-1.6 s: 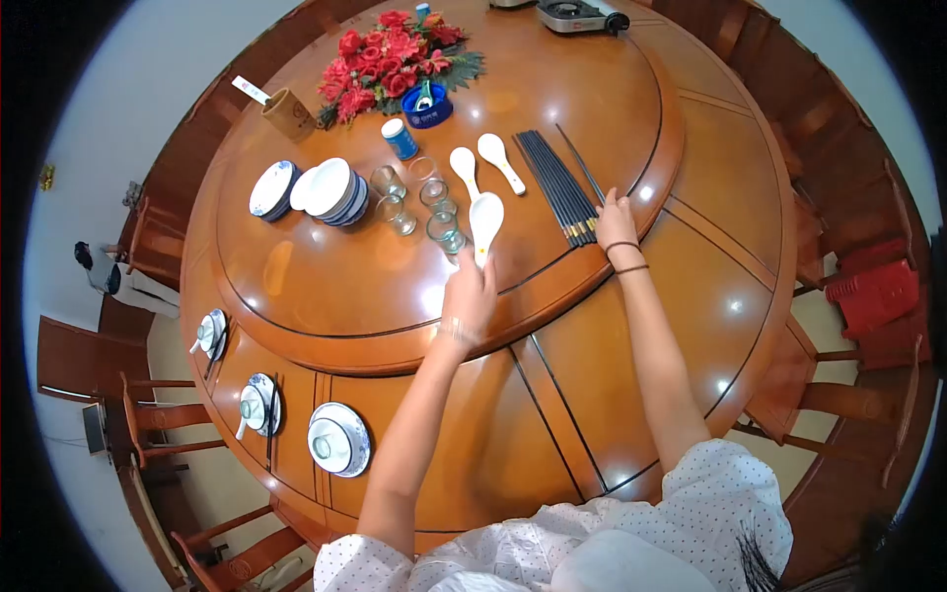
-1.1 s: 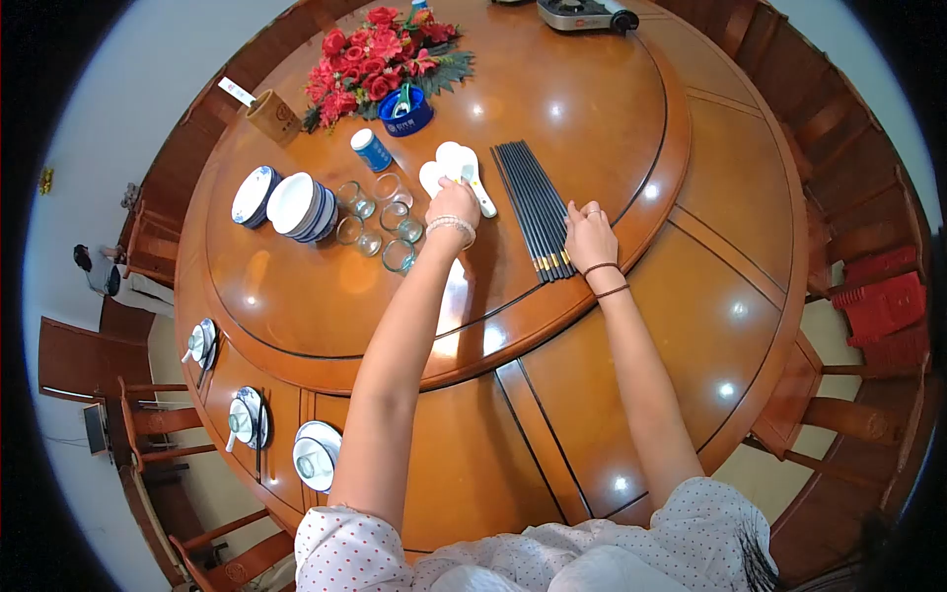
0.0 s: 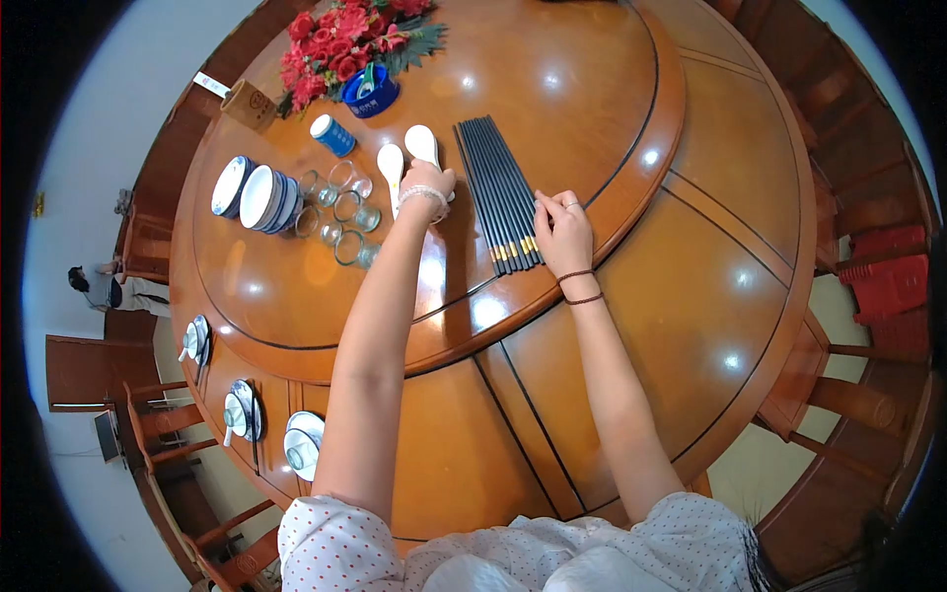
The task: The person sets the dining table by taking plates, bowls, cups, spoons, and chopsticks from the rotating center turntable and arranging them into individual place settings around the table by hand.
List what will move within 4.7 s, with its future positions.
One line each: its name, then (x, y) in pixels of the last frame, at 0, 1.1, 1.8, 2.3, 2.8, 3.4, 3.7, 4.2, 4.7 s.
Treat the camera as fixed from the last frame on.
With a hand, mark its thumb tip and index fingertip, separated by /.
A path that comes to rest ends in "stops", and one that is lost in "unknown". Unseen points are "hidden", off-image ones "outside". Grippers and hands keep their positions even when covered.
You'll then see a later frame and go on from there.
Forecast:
white ceramic spoon: (423, 151) (535, 43) stops
small clear drinking glass: (297, 457) (297, 457) (290, 450) (402, 479) (590, 224) (547, 114) (543, 114) (535, 113) (535, 113)
white bowl with blue rim: (302, 453) (302, 453) (295, 453) (304, 445) (345, 471) (441, 287) (459, 226) (392, 137) (372, 128)
small white bowl: (300, 453) (300, 453) (291, 456) (300, 449) (343, 478) (442, 287) (457, 226) (388, 140) (317, 161)
left hand: (448, 171)/(421, 174) (320, 536)/(332, 542) (297, 470)/(305, 462) (307, 462)/(306, 453) (351, 490)/(345, 478) (430, 319)/(423, 304) (450, 255)/(447, 246) (383, 162)/(374, 161) (318, 177)/(307, 170)
right hand: (541, 205)/(540, 195) (547, 243)/(561, 230) (293, 464)/(286, 457) (388, 498)/(401, 467) (556, 238)/(587, 206) (530, 134)/(559, 107) (536, 139)/(577, 108) (426, 142)/(444, 100) (345, 157)/(353, 126)

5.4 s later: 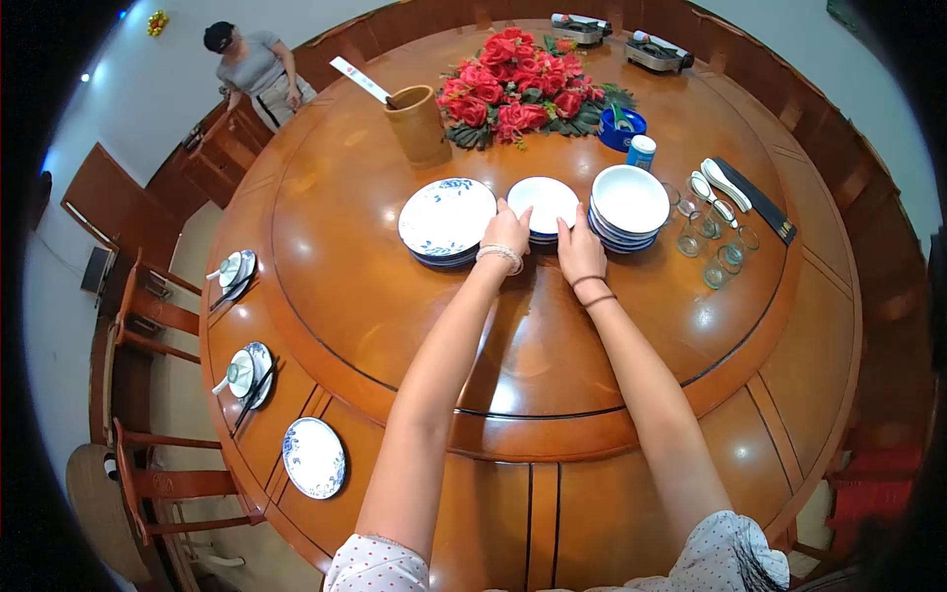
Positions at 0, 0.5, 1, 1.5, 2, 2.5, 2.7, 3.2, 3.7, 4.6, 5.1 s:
small white bowl: (542, 203) (622, 190) stops
blue and white floral plate: (314, 457) (314, 457) (314, 457) (314, 457) (314, 460) (338, 478) (425, 404) (545, 229) (549, 224) (545, 206) (545, 206)
left hand: (526, 206)/(504, 204) (483, 363)/(472, 336) (286, 569)/(307, 577) (262, 523)/(268, 518) (300, 476)/(301, 466) (318, 515)/(309, 498) (382, 452)/(373, 431) (514, 251)/(504, 243) (518, 247)/(504, 235) (307, 573)/(326, 581) (231, 485)/(228, 480)
right hand: (560, 222)/(580, 206) (509, 443)/(518, 411) (551, 436)/(547, 410) (471, 500)/(484, 479) (330, 502)/(355, 477) (367, 516)/(391, 490) (455, 466)/(496, 433) (582, 259)/(609, 238) (578, 257)/(608, 243) (529, 423)/(540, 394) (526, 418)/(538, 389)

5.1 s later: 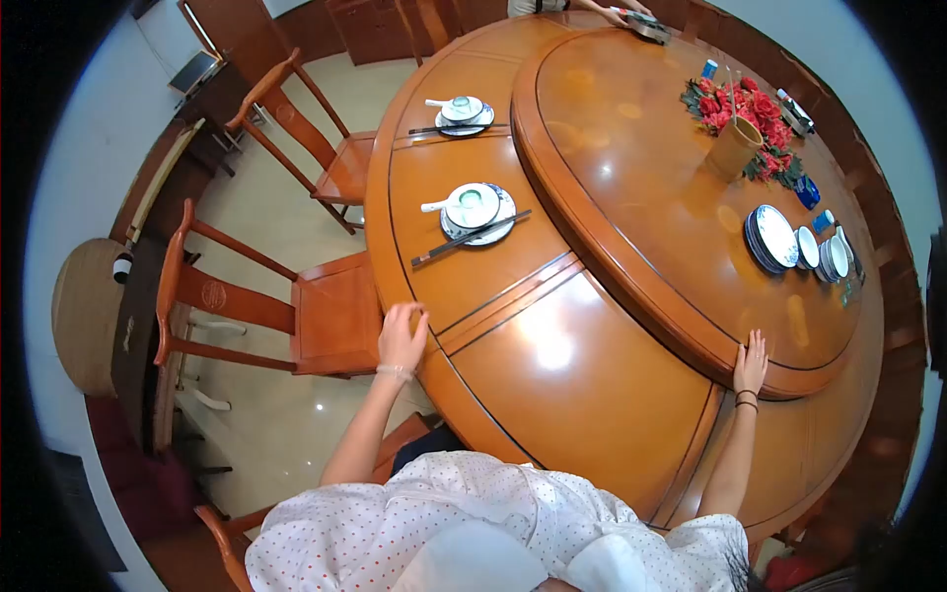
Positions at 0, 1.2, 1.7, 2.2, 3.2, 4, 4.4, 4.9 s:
pair of black chopsticks: (472, 237) (522, 254) (573, 257) (625, 376) (867, 385) (856, 317) stops
white ceramic spoon: (445, 204) (445, 204) (445, 204) (451, 201) (767, 302) (846, 275) (844, 276) (839, 271)
left hand: (425, 318)/(419, 311) (482, 282)/(479, 289) (529, 297)/(533, 319) (444, 197)/(437, 189) (776, 341)/(769, 329) (855, 288)/(847, 284) (850, 295)/(841, 280) (840, 291)/(831, 279)
right hand: (742, 347)/(754, 331) (702, 309)/(724, 302) (542, 279)/(552, 265) (612, 384)/(613, 376) (864, 408)/(867, 405) (862, 320)/(863, 318) stops

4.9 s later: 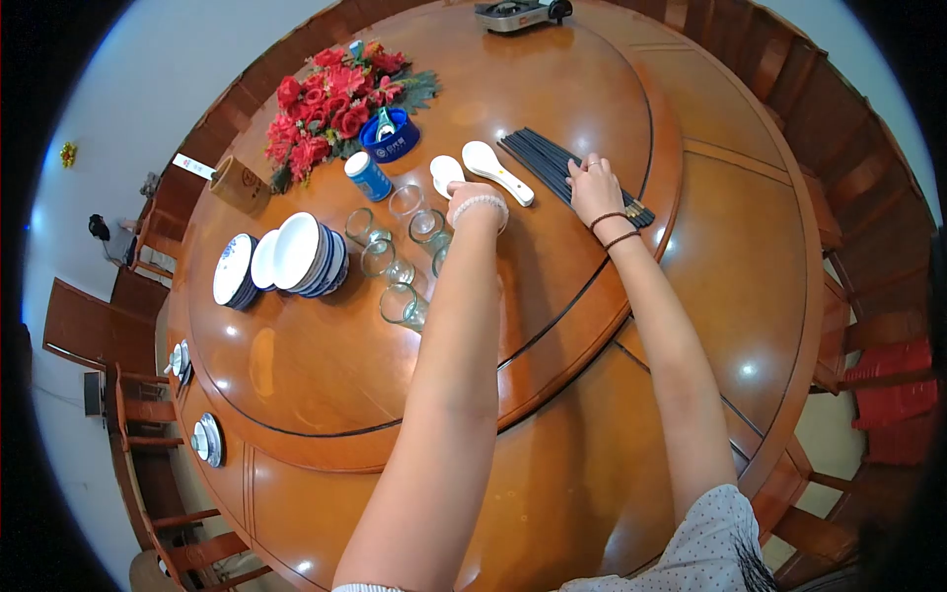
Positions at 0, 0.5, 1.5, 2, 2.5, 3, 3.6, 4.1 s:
white ceramic spoon: (450, 179) (451, 181) (459, 196) stops
small clear drinking glass: (200, 441) (200, 441) (200, 441) (200, 441) (200, 441) (195, 436) (292, 520) (489, 368)
white bowl with blue rim: (204, 440) (204, 440) (204, 440) (204, 440) (204, 440) (205, 437) (213, 467) (369, 514)
small white bowl: (203, 440) (203, 440) (203, 440) (203, 440) (203, 440) (203, 438) (215, 469) (359, 522)
left hand: (481, 195)/(458, 197) (489, 216)/(464, 198) (525, 427)/(515, 399) (329, 591)/outside (202, 483)/(206, 476) (206, 447)/(218, 447) (215, 481)/(219, 470) (345, 532)/(354, 520)
right hand: (569, 178)/(573, 168) (569, 178)/(570, 165) (550, 336)/(551, 304) (358, 534)/(365, 532) (196, 481)/(185, 463) (196, 448)/(189, 438) (281, 529)/(292, 511) (461, 383)/(505, 360)

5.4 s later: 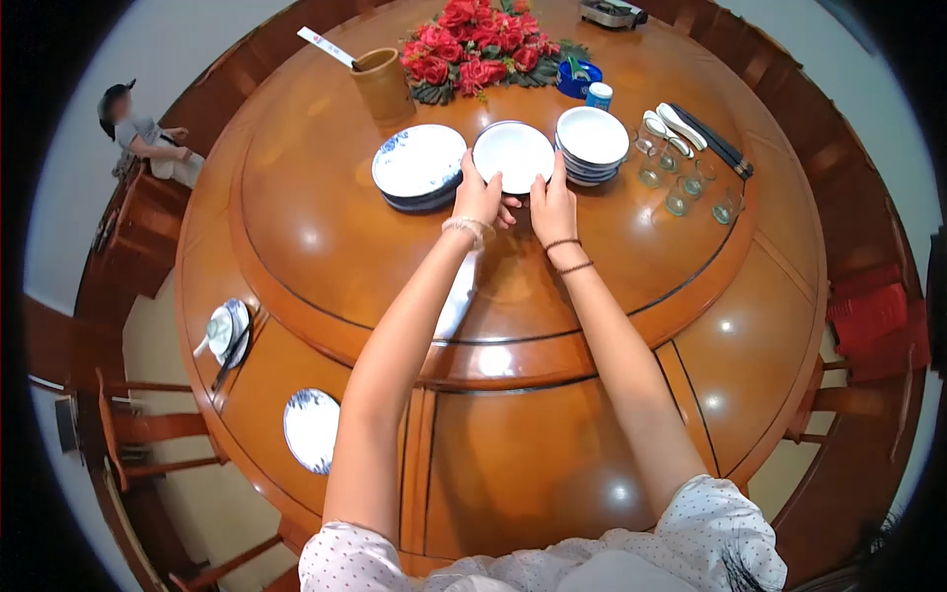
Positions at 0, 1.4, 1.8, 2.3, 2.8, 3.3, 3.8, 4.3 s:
small white bowl: (513, 155) (572, 161) stops
blue and white floral plate: (314, 431) (314, 431) (314, 431) (321, 441) (377, 406) (489, 202) (501, 193) (487, 194)
left hand: (499, 172)/(471, 151) (308, 510)/(294, 504) (304, 473)/(306, 471) (322, 465)/(315, 460) (360, 440)/(347, 424) (462, 231)/(448, 223) (474, 209)/(460, 203) (480, 234)/(440, 212)
right hand: (537, 176)/(560, 151) (438, 393)/(445, 353) (456, 399)/(450, 362) (517, 396)/(502, 359) (474, 435)/(489, 391) (521, 235)/(546, 209) (529, 217)/(554, 203) (526, 260)/(557, 242)

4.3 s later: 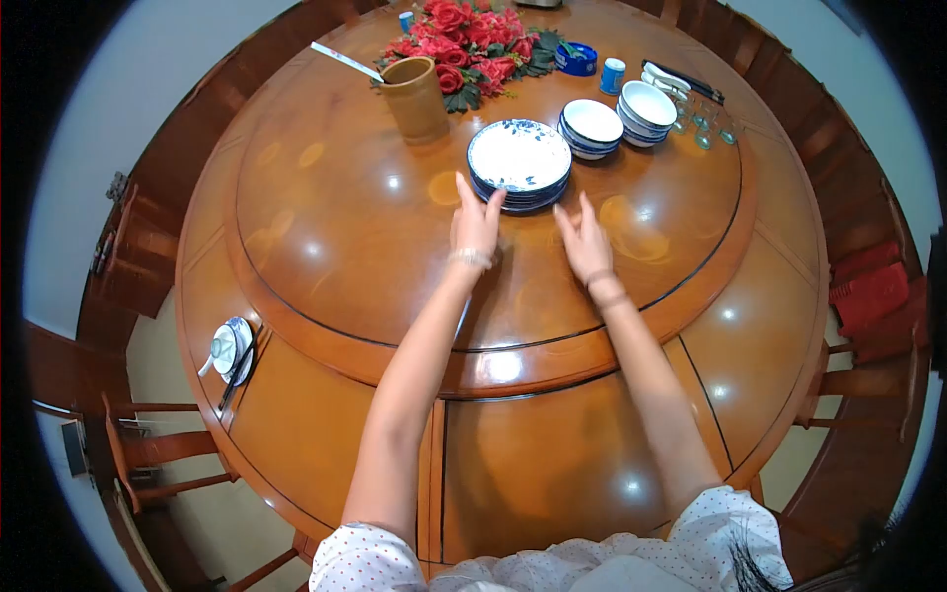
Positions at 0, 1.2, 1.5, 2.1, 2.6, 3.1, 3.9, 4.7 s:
pair of black chopsticks: (240, 369) (240, 369) (240, 369) (241, 363) (251, 402) (500, 438) (582, 321) (481, 345)
white ceramic spoon: (210, 360) (210, 360) (210, 360) (209, 350) (188, 364) (359, 460) (476, 463) (372, 510)
round wooden turntable: (491, 185) (491, 185) (491, 185) (491, 185) (491, 185) (491, 185) (455, 207) (511, 155)
left hand: (502, 193)/(456, 178) (351, 559)/(347, 551) (245, 490)/(245, 483) (206, 352)/(198, 339) (190, 381)/(190, 377) (347, 482)/(356, 487) (482, 498)/(491, 483) (395, 536)/(407, 534)
right hand: (554, 216)/(582, 198) (416, 512)/(425, 512) (291, 477)/(293, 481) (224, 377)/(229, 383) (247, 428)/(248, 431) (472, 486)/(478, 472) (624, 370)/(628, 325) (552, 392)/(558, 334)

